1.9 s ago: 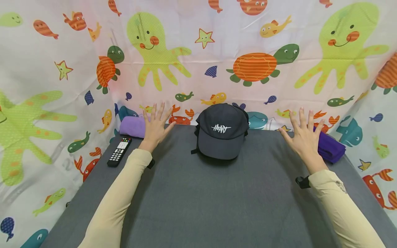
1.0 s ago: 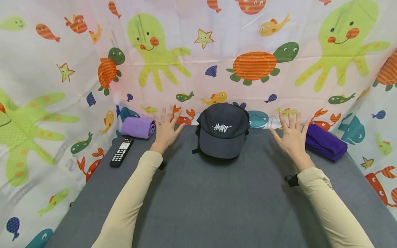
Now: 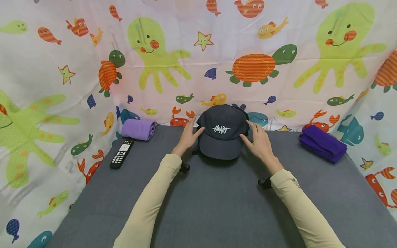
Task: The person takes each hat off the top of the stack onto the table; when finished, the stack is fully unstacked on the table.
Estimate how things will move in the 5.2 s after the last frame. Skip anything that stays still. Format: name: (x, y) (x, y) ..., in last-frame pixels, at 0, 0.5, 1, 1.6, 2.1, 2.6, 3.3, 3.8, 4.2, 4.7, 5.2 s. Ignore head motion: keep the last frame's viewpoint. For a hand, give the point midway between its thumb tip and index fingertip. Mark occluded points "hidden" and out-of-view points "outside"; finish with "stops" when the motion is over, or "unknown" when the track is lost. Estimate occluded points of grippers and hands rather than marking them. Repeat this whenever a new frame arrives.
navy cap with white HEART logo: (222, 132) (222, 132) (222, 133) (221, 133) (217, 134) (212, 138) (198, 147) (185, 157) (175, 163) (172, 161) (170, 161)
left hand: (202, 122) (204, 123) (204, 125) (204, 123) (200, 122) (194, 126) (179, 135) (165, 146) unknown
right hand: (245, 127) (243, 127) (242, 128) (243, 126) (239, 127) (234, 131) (221, 138) (208, 147) (199, 154) (195, 154) (191, 158)

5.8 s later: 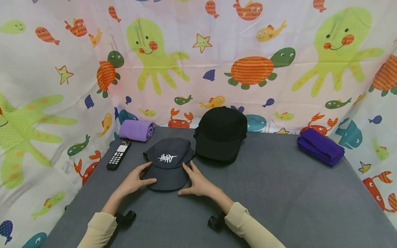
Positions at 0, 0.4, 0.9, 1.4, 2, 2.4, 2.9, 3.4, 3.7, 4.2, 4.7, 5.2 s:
navy cap with white HEART logo: (168, 162) (168, 162) (168, 159) (170, 150) (172, 143) stops
left hand: (156, 169) (158, 178) (158, 174) (160, 166) (161, 158) (161, 155) (161, 154) (164, 154) (167, 151) (177, 146) (187, 147) (198, 147)
right hand: (183, 175) (182, 177) (182, 172) (183, 165) (183, 157) (183, 155) (183, 155) (184, 156) (185, 157) (190, 159) (199, 157) (217, 150)

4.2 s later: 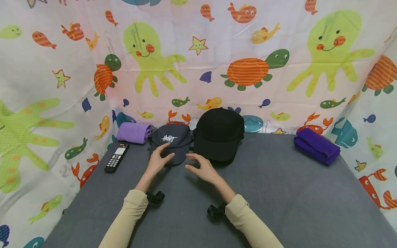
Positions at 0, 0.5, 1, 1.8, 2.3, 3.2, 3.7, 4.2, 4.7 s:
plain black cap: (218, 134) (218, 134) (218, 134) (218, 133) (219, 134) (220, 135) (223, 136) (231, 140) (243, 146)
left hand: (174, 148) (184, 149) (196, 149) (202, 139) (204, 136) (205, 137) (207, 139) (214, 142) (224, 149)
right hand: (188, 160) (196, 158) (214, 151) (233, 140) (233, 139) (236, 138) (241, 138) (249, 142) (261, 147)

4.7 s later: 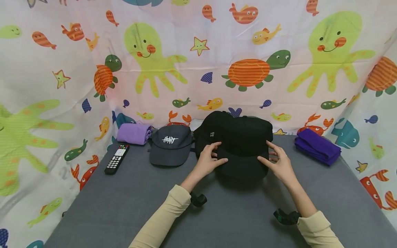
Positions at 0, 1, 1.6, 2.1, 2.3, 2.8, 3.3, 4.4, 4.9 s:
plain black cap: (244, 147) (271, 162) (282, 172) (280, 170) (280, 170) (279, 170) (278, 168) (273, 153) (270, 147)
left hand: (225, 150) (250, 164) (261, 174) (265, 177) (268, 179) (267, 181) (266, 179) (260, 166) (257, 160)
right hand: (263, 148) (293, 163) (304, 172) (302, 176) (301, 177) (300, 184) (299, 183) (291, 171) (288, 164)

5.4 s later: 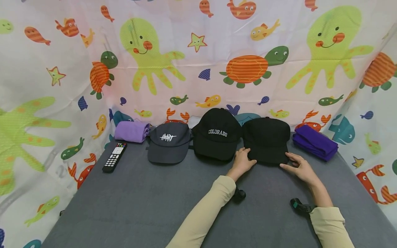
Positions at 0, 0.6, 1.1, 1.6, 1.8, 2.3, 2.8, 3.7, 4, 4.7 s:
left hand: (254, 154) (255, 154) (252, 151) (241, 147) (233, 145) (215, 141) (207, 137) stops
right hand: (284, 158) (282, 156) (270, 148) (252, 148) (246, 147) (239, 143) (235, 140) stops

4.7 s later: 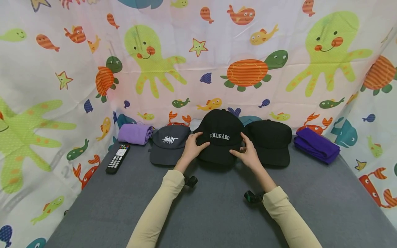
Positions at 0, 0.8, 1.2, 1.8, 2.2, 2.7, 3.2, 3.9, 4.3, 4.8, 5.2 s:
black COLORADO cap: (220, 137) (217, 143) (213, 147) (204, 158) (195, 166) (186, 175) (176, 183) (156, 193) (143, 200) (130, 203) (122, 204)
left hand: (207, 137) (203, 142) (198, 145) (185, 150) (177, 158) (167, 167) (157, 174) (136, 184) (122, 190) (112, 194) (104, 197)
right hand: (237, 141) (237, 146) (236, 149) (228, 154) (220, 160) (212, 168) (203, 174) (184, 184) (173, 191) (162, 196) (156, 197)

